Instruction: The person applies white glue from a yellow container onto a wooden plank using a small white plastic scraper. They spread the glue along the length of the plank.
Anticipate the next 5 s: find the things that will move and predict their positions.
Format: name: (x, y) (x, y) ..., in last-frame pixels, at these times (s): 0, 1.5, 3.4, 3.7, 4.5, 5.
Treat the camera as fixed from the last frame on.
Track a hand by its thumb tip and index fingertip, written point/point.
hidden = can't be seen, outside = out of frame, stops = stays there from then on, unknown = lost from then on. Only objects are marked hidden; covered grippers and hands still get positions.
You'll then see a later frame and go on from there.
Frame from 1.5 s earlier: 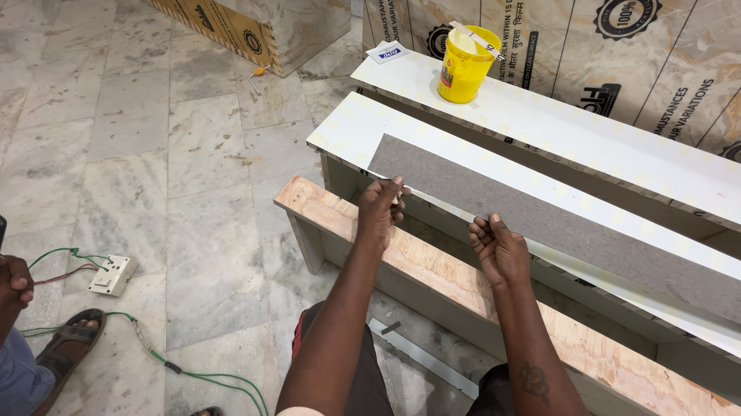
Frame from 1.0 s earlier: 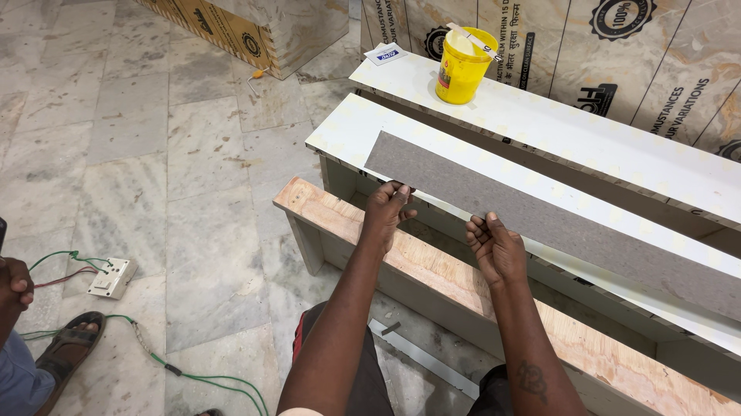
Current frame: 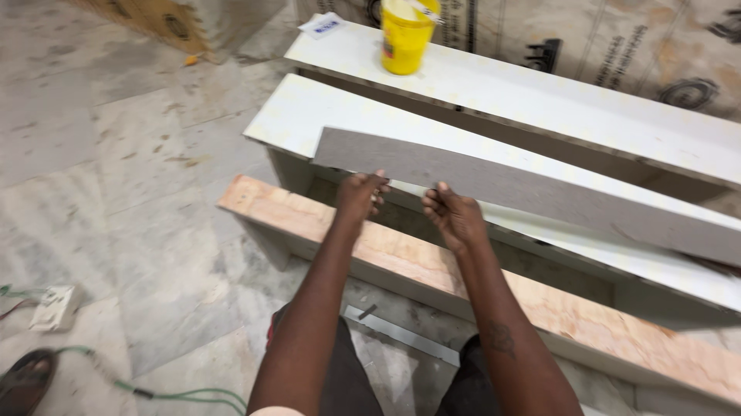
left hand: (382, 172)/(385, 184) (421, 250)/(420, 245) unknown
right hand: (444, 184)/(435, 191) (668, 307)/(663, 277) (621, 378)/(609, 381) (649, 379)/(645, 375) (615, 330)/(615, 327) (543, 291)/(542, 281)

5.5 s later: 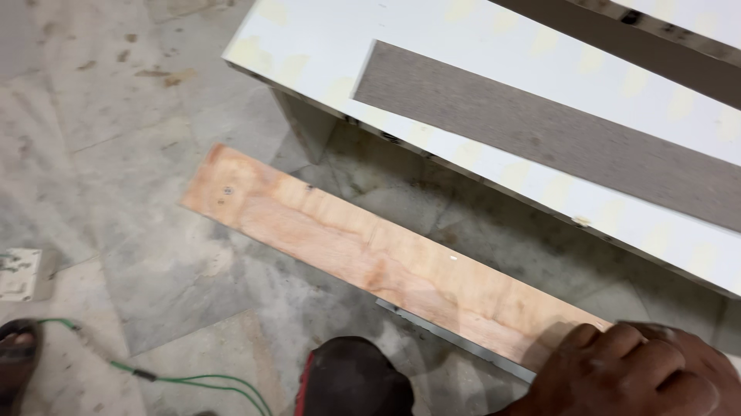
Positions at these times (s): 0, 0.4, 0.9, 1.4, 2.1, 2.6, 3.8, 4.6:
left hand: (694, 394)/(678, 380) (613, 341)/(610, 328) (582, 338)/(593, 323) (512, 289)/(545, 278) (526, 283)/(550, 276) (517, 270)/(540, 262) outside (549, 11)/(538, 12)
right hand: (629, 348)/(650, 350) (581, 314)/(598, 320) (605, 341)/(620, 333) (525, 369)/(560, 311) outside outside outside (602, 219)/(637, 184)

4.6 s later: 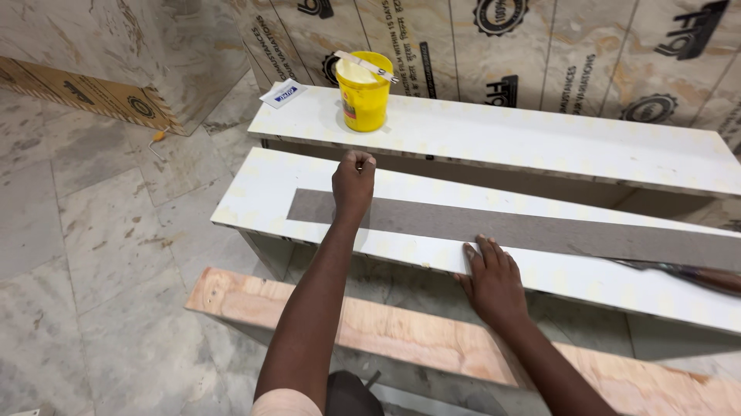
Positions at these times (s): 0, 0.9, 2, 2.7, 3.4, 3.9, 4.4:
long grey laminate strip: (533, 233) (541, 237) (516, 233) stops
yellow glue container: (364, 92) (364, 92) (364, 92) (375, 88) (399, 209) (425, 334) outside
small white plastic scraper: (366, 66) (366, 66) (366, 66) (376, 66) (403, 201) (429, 341) outside
left hand: (373, 161)/(370, 163) (427, 243)/(431, 216) (304, 197)/(285, 179) (361, 85)/(352, 85) (363, 207)/(359, 191) (387, 339)/(376, 297) outside/(299, 412)
right hand: (458, 277)/(472, 248) (462, 289)/(477, 256) (398, 343)/(402, 302) (396, 333)/(410, 304) (414, 325)/(419, 318) (508, 374)/(513, 348) outside/(410, 415)

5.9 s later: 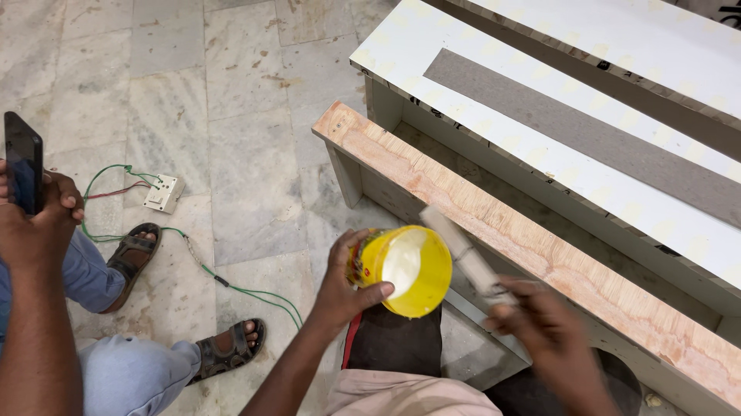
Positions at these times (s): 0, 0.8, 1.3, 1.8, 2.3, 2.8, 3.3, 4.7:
yellow glue container: (402, 269) (413, 247) (428, 240) (440, 229) (447, 227) (462, 257) (492, 276) (670, 275)
small white plastic scraper: (469, 260) (433, 237) (458, 257) (536, 248) (575, 268) (595, 298) (688, 338) outside
left hand: (389, 286)/(365, 231) (411, 280)/(381, 211) (424, 262)/(389, 205) (418, 240)/(392, 204) (409, 235)/(392, 211) (420, 267)/(407, 236) (458, 299)/(435, 234) (626, 299)/(609, 211)
right hand: (505, 312)/(497, 286) (441, 257)/(438, 243) (494, 262)/(482, 260) (588, 269)/(571, 266) (616, 294)/(610, 284) (623, 352)/(615, 327) outside/(737, 385) outside

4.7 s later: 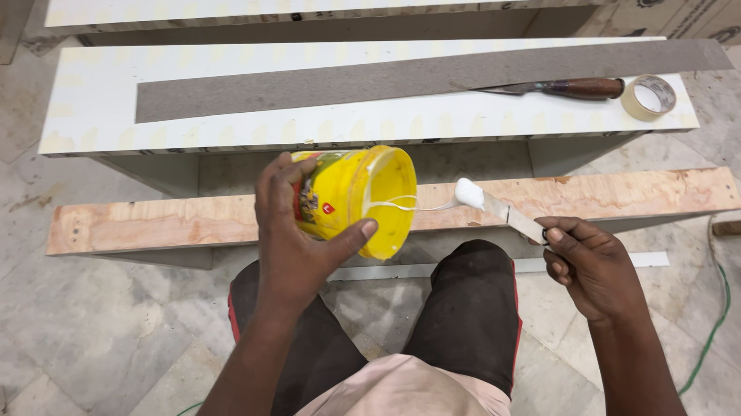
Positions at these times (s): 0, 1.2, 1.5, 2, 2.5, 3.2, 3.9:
yellow glue container: (353, 199) (396, 181) (456, 180) (524, 183) (554, 164) (571, 177) (602, 197)
small white plastic scraper: (505, 211) (596, 215) (516, 204) (533, 202) (641, 215) (690, 234) hidden
left hand: (369, 224)/(310, 163) (398, 209)/(355, 142) (461, 207)/(423, 136) (532, 212)/(500, 137) (565, 180)/(523, 126) (576, 191)/(543, 131) (613, 223)/(579, 148)
right hand: (551, 233)/(538, 226) (642, 247)/(626, 230) (578, 239)/(575, 216) (567, 211)/(554, 199) (685, 249)/(671, 238) (725, 275)/(707, 256) (609, 217)/(598, 209)

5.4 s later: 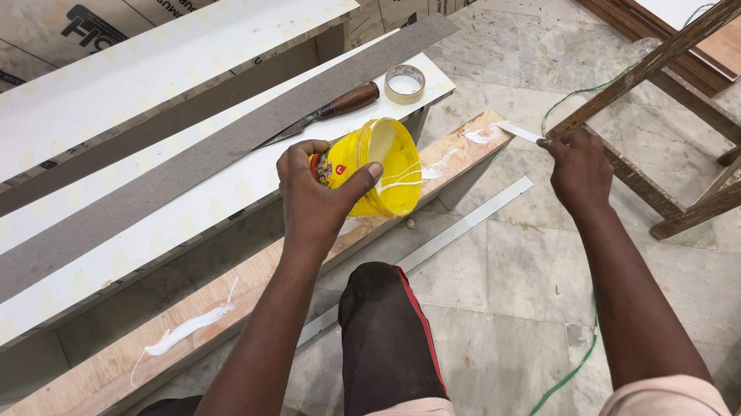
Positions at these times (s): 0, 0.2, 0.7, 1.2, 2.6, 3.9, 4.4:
yellow glue container: (367, 169) (368, 168) (364, 171) (358, 172) (358, 172) (338, 177) (349, 176)
small white plastic scraper: (521, 132) (499, 137) (514, 138) (515, 132) (457, 157) (526, 136) (496, 145)
left hand: (376, 170)/(323, 150) (375, 171)/(323, 151) (371, 173)/(318, 153) (364, 178)/(313, 153) (367, 171)/(316, 156) (338, 179)/(293, 165) (349, 177)/(305, 160)
right hand: (553, 154)/(540, 148) (533, 159)/(517, 153) (541, 162)/(522, 152) (548, 154)/(530, 149) (506, 162)/(491, 159) (562, 159)/(542, 152) (522, 168)/(509, 157)

